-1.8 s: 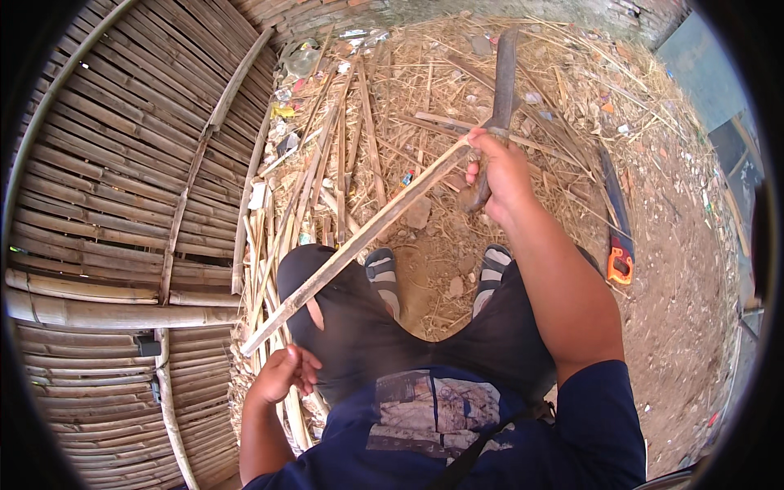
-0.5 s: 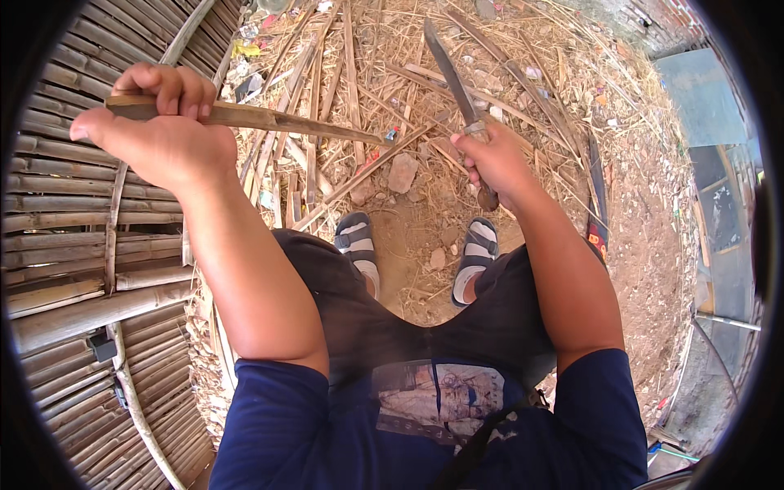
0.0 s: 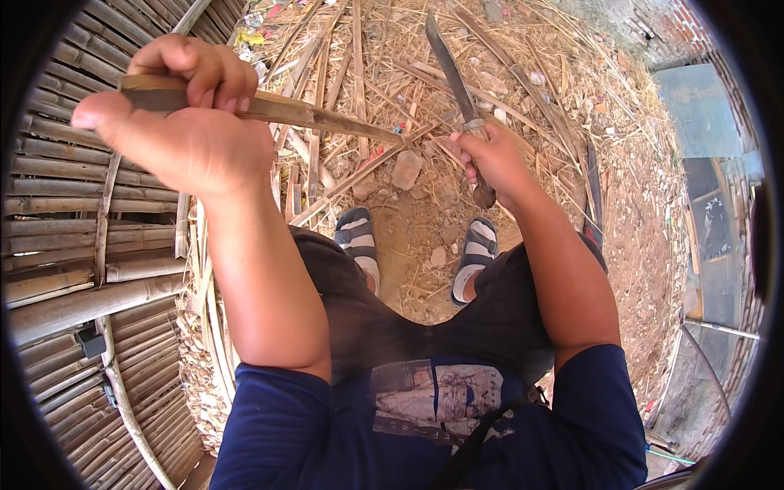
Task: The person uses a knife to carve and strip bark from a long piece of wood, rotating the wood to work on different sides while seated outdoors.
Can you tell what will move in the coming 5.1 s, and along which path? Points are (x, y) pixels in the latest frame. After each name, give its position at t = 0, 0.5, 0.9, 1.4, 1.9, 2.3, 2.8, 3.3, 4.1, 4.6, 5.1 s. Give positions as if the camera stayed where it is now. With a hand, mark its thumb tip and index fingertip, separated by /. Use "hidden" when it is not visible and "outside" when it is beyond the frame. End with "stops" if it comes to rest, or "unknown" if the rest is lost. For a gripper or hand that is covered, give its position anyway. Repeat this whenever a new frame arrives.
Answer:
long bamboo strip: (306, 115) (333, 107) (331, 99) (315, 102) (292, 111) (303, 102) (331, 96) (311, 109) (345, 98) (325, 106) (315, 105)
machete knife with wooden handle: (464, 100) (473, 100) (475, 107) (427, 120) (361, 142) (382, 89) (407, 140) (371, 143) (387, 114) (369, 132) (358, 134)
left hand: (64, 139)/(199, 56) (105, 84)/(243, 47) (147, 36)/(236, 35) (118, 80)/(206, 80) (136, 84)/(184, 98) (139, 71)/(191, 90) (170, 41)/(223, 71) (159, 59)/(187, 94) (204, 17)/(221, 74) (186, 35)/(205, 81) (179, 44)/(196, 90)
right hand: (454, 137)/(462, 139) (464, 141)/(473, 142) (467, 147)/(473, 146) (434, 156)/(448, 150) (385, 190)/(390, 168) (390, 159)/(395, 142) (415, 184)/(424, 176) (396, 190)/(400, 172) (398, 168)/(405, 151) (393, 179)/(400, 162) (384, 185)/(388, 166)

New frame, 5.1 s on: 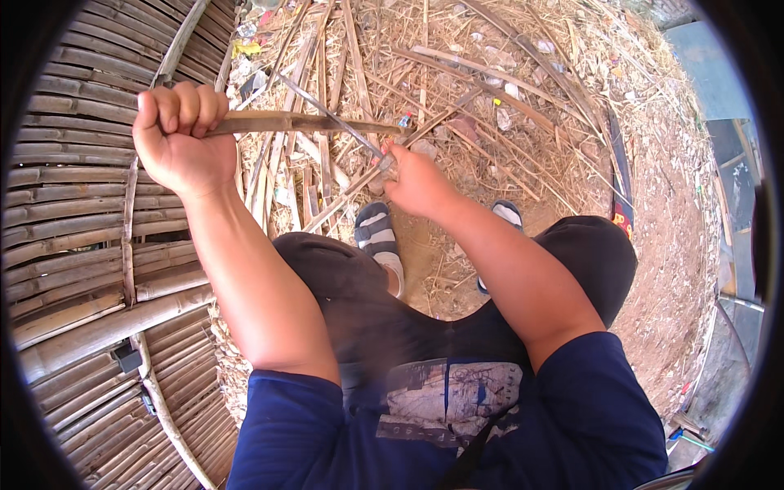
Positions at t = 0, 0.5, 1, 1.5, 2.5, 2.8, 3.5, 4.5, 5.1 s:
long bamboo strip: (289, 121) (299, 119) (310, 114) (296, 119) (292, 125) (294, 119) (294, 119) (315, 114) (294, 115)
machete knife with wooden handle: (356, 135) (373, 140) (363, 101) (352, 87) (373, 143) (363, 104) (376, 109) (422, 151) (386, 135)
left hand: (144, 97)/(171, 132) (152, 78)/(180, 119) (154, 74)/(180, 116) (145, 90)/(169, 126) (147, 94)/(170, 130) (149, 88)/(172, 125) (142, 91)/(165, 127) (155, 83)/(180, 129) (136, 104)/(157, 104)
right hand: (389, 183)/(393, 163) (400, 184)/(403, 158) (383, 162)/(389, 136) (383, 151)/(385, 126) (402, 182)/(406, 162) (391, 158)/(394, 141) (390, 161)/(397, 148) (430, 189)/(433, 173) (395, 179)/(404, 166)

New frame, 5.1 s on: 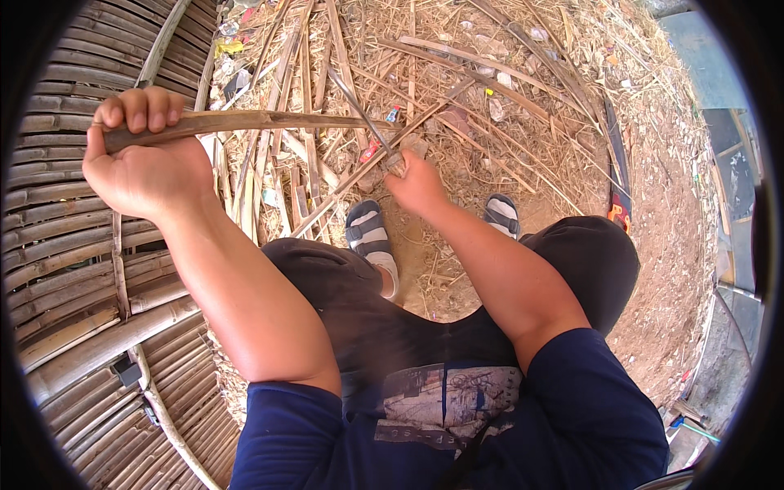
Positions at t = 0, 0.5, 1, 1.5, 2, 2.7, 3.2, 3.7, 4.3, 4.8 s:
long bamboo strip: (267, 119) (266, 108) (244, 111) (272, 114) (263, 107) (244, 111) (256, 122) (246, 123) (244, 127) (256, 120)
machete knife with wooden handle: (374, 129) (394, 66) (421, 50) (391, 49) (383, 35) (309, 82) (321, 94) (375, 111) (368, 132) (413, 155)
left hand: (99, 126)/(120, 124) (79, 126)/(151, 47) (40, 182)/(82, 148) (65, 129)/(122, 151) (74, 123)/(119, 133) (75, 128)/(113, 138) (62, 136)/(101, 153) (43, 160)/(83, 185) (47, 165)/(78, 184) (71, 126)/(95, 148)
right hand: (384, 174)/(394, 161) (394, 113)/(407, 102) (406, 91)/(415, 86) (387, 100)/(398, 97) (370, 97)/(384, 84) (342, 157)/(348, 131) (356, 161)/(359, 130) (404, 158)/(407, 143) (392, 174)/(396, 156) (420, 191)/(430, 178)

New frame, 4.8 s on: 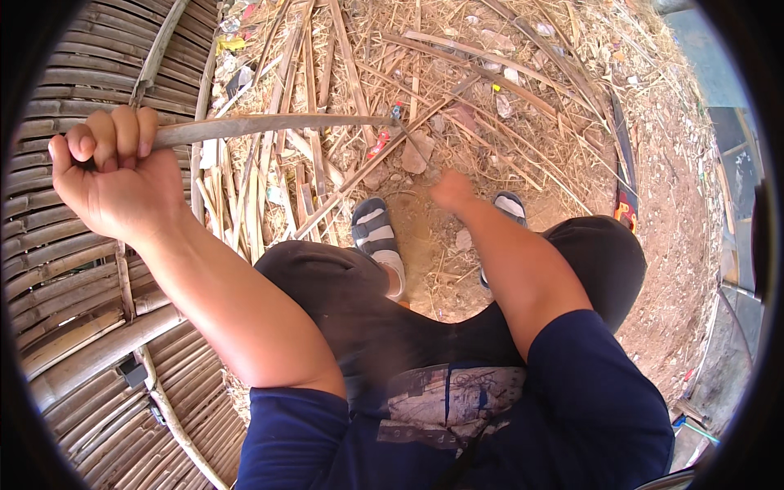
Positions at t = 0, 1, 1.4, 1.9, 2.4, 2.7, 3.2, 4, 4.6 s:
long bamboo strip: (257, 124) (247, 133) (253, 132) (264, 134) (269, 130) (274, 131) (269, 136) (259, 136) (246, 153)
machete knife with wooden handle: (418, 153) (315, 130) (304, 128) (329, 129) (373, 135) (279, 149) (315, 146) (273, 147) (295, 154)
left hand: (64, 138)/(90, 160) (64, 158)/(90, 169) (63, 147)/(90, 169) (67, 164)/(92, 194) (66, 149)/(97, 185) (64, 162)/(91, 190) (69, 172)/(90, 191) (87, 163)/(103, 168) (89, 172)/(110, 174)
right hand: (425, 190)/(436, 176) (352, 177)/(353, 154) (342, 179)/(345, 158) (358, 176)/(359, 161) (388, 177)/(395, 164) (332, 187)/(335, 167) (350, 189)/(353, 169) (323, 198)/(327, 171) (336, 195)/(344, 172)

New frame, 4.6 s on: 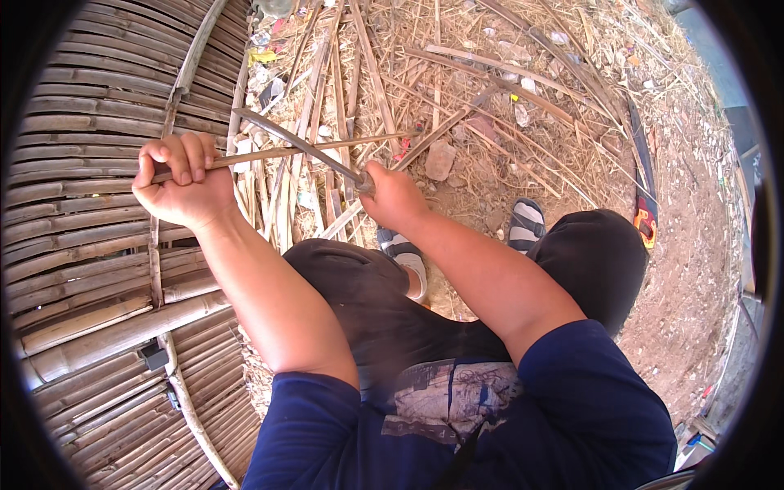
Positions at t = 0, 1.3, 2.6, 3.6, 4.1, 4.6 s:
long bamboo strip: (282, 152) (293, 137) (269, 149) (260, 148) (264, 146) (264, 133)
machete knife with wooden handle: (326, 158) (298, 148) (294, 150) (310, 134) (324, 131) (337, 159)
left hand: (141, 158)/(161, 161) (137, 140)/(160, 141) (144, 148)/(162, 138) (123, 158)/(165, 153) (124, 156)/(165, 150) (127, 147)/(169, 145)
right hand: (363, 197)/(370, 176) (349, 188)/(351, 169) (343, 197)/(346, 169) (356, 212)/(370, 183) (359, 210)/(369, 178) (370, 211)/(380, 183)

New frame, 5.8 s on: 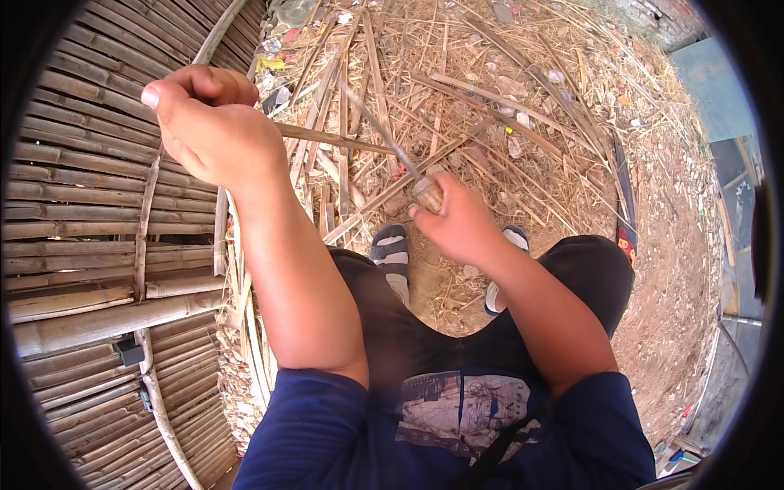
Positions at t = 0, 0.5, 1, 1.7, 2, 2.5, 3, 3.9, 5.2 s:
long bamboo strip: (316, 136) (315, 142) (321, 146) (318, 140) (323, 139) (331, 138) (332, 140) (328, 142) (318, 146)
machete knife with wooden handle: (399, 152) (358, 165) (363, 176) (365, 158) (371, 171) (395, 111) (395, 113) (355, 153) (344, 170)
left hand: (151, 92)/(210, 88) (146, 99)/(209, 94) (146, 102)/(208, 102) (147, 104)/(215, 102) (173, 79)/(230, 90) (154, 98)/(220, 93) (144, 106)/(218, 99) (145, 107)/(209, 106) (133, 128)/(196, 118)
right hand: (413, 206)/(425, 181) (389, 221)/(401, 200) (396, 227)/(403, 197) (402, 218)/(411, 196) (407, 216)/(416, 191) (403, 199)/(413, 171) (399, 206)/(410, 179) (389, 221)/(400, 191) (384, 229)/(391, 200)

